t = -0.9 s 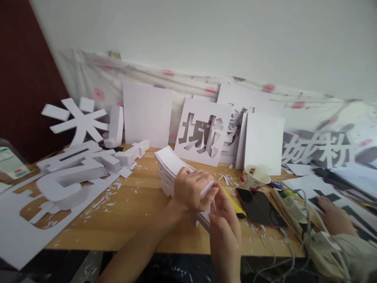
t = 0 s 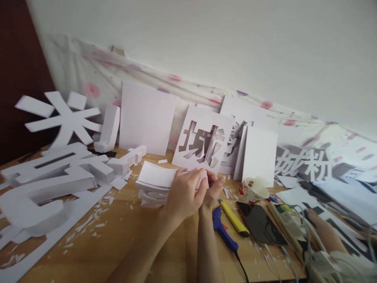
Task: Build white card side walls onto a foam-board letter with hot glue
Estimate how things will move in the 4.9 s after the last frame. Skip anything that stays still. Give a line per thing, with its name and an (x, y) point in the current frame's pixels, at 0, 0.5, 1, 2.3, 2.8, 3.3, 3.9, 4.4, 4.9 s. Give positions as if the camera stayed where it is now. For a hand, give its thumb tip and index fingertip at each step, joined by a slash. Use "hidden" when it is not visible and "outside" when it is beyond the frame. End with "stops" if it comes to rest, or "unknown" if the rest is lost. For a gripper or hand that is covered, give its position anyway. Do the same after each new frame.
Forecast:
white three-dimensional foam-board letter: (166, 182) (187, 157) (203, 152) (203, 148) (193, 149) (191, 156) (205, 154) (196, 154) (191, 154)
right hand: (222, 177)/(202, 173) (236, 150)/(214, 147) (250, 160)/(226, 149) (251, 155)/(226, 148) unknown

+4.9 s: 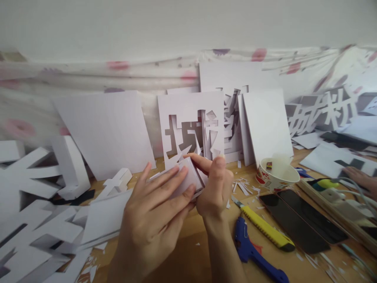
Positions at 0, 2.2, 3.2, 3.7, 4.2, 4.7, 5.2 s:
white three-dimensional foam-board letter: (162, 193) (169, 229) (191, 233) (192, 219) (194, 186) (189, 188) (177, 186)
left hand: (183, 200)/(195, 190) (109, 179)/(107, 154) unknown
right hand: (220, 156)/(182, 157) (250, 178)/(194, 142) (250, 171)/(189, 161) (247, 159)/(198, 162) (291, 184)/(211, 159) (284, 180)/(210, 160) (272, 168)/(211, 159)

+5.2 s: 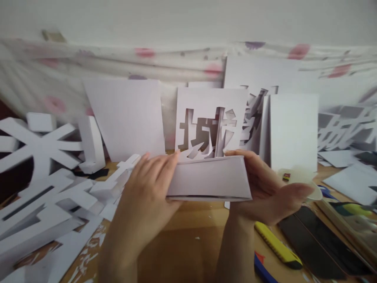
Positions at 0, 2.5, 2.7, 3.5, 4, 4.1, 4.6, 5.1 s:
white three-dimensional foam-board letter: (191, 178) (191, 158) (176, 178) (182, 199) (186, 198) (189, 196) (197, 191) (198, 192)
blue hot glue gun: (262, 269) (262, 269) (262, 269) (244, 242) (251, 247) (265, 250) (247, 247) (239, 238)
left hand: (181, 187)/(185, 155) (180, 217)/(158, 187) (182, 217)/(132, 177) (173, 168)/(166, 159) (183, 167)/(175, 157) (187, 165)/(177, 155) (195, 170)/(180, 156) (198, 173)/(184, 157)

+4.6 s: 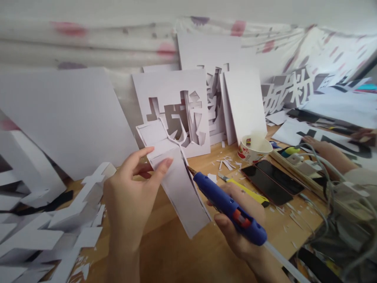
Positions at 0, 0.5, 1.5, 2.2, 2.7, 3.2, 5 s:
white three-dimensional foam-board letter: (176, 177) (177, 177) (177, 175) (179, 176) (177, 173) (177, 174) (158, 171)
blue hot glue gun: (229, 208) (222, 203) (224, 213) (227, 215) (227, 222) (223, 217) (247, 211)
left hand: (168, 157)/(151, 148) (172, 160)/(155, 148) (174, 158)/(156, 148) (176, 160)/(159, 150) (173, 157)/(156, 150) (174, 159)/(156, 148) (141, 153)/(123, 146)
right hand: (213, 214)/(212, 206) (206, 206)/(215, 209) (211, 213)/(221, 223) (212, 215)/(219, 221) (214, 222)/(225, 233) (210, 217)/(219, 227) (242, 220)/(244, 223)

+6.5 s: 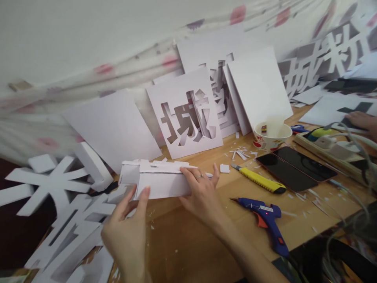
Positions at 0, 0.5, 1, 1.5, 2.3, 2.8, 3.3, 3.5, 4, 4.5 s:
white three-dimensional foam-board letter: (164, 178) (167, 189) (166, 191) (160, 190) (161, 189) (164, 189) (168, 180) stops
blue hot glue gun: (265, 216) (265, 216) (265, 216) (265, 216) (254, 208) (228, 189) (229, 183) (230, 179) (238, 186) (228, 194)
left hand: (147, 187)/(128, 184) (160, 201)/(163, 181) (160, 199)/(161, 188) (157, 198)/(155, 189) (161, 199)/(153, 189) (160, 198)/(152, 186) (164, 192)/(158, 181) stops
right hand: (185, 189)/(181, 171) (186, 198)/(173, 184) (180, 197)/(165, 184) (175, 197)/(159, 180) (267, 224)/(275, 235) (241, 195)/(234, 184) (203, 197)/(195, 184) (217, 193)/(212, 181) (263, 200)/(250, 192) (254, 207)/(249, 203)

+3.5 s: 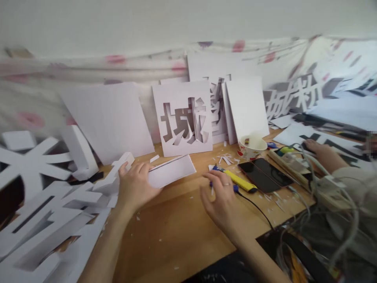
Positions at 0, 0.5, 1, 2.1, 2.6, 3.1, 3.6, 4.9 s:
white three-dimensional foam-board letter: (164, 172) (164, 173) (164, 174) (164, 173) (165, 174) (167, 173) (163, 171) (163, 190)
blue hot glue gun: (219, 175) (223, 186) (214, 191) (216, 168) (212, 172) (213, 169) (216, 171) (216, 171)
left hand: (160, 181)/(155, 171) (159, 183)/(154, 172) (161, 182)/(154, 172) (160, 183)/(154, 172) (160, 183)/(154, 173) (160, 182)/(155, 173) (162, 179)/(156, 170) (159, 204)/(161, 201)
right hand: (207, 186)/(205, 175) (241, 198)/(232, 191) (234, 202)/(230, 199) (223, 180)/(225, 178) (217, 181)/(221, 181) (217, 175)/(219, 177) (174, 173)/(164, 161) (161, 188)/(162, 182)

